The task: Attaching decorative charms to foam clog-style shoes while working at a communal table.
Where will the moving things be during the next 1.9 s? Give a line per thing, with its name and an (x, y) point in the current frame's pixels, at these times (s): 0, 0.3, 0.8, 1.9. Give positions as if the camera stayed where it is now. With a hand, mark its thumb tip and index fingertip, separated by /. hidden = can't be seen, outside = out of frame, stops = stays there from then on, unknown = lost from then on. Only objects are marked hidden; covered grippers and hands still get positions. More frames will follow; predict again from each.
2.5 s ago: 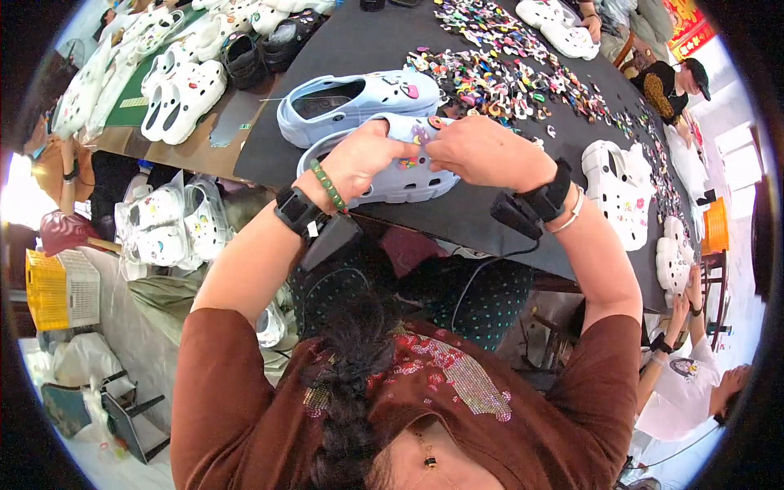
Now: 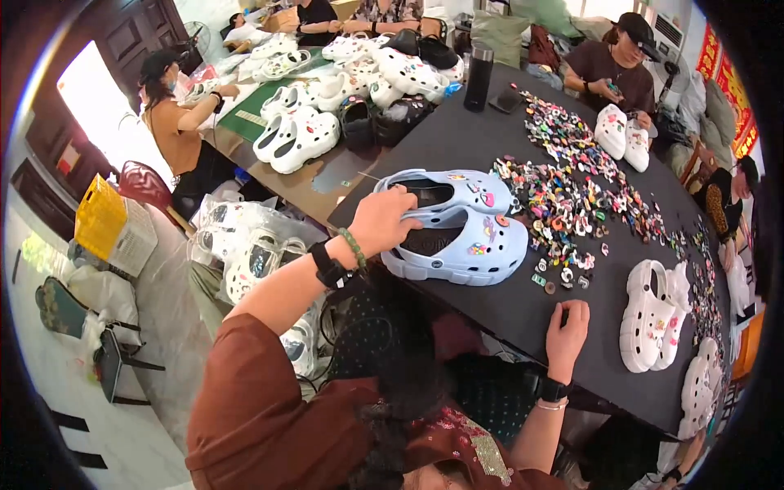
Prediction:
light blue clog with charms: (458, 249) (416, 173) (366, 155) (340, 114)
light blue clog with charms: (451, 192) (380, 129) (327, 126) (307, 90)
left hand: (419, 224)/(410, 211) (367, 170)/(364, 161) (325, 159)/(319, 154) (303, 118)/(293, 117)

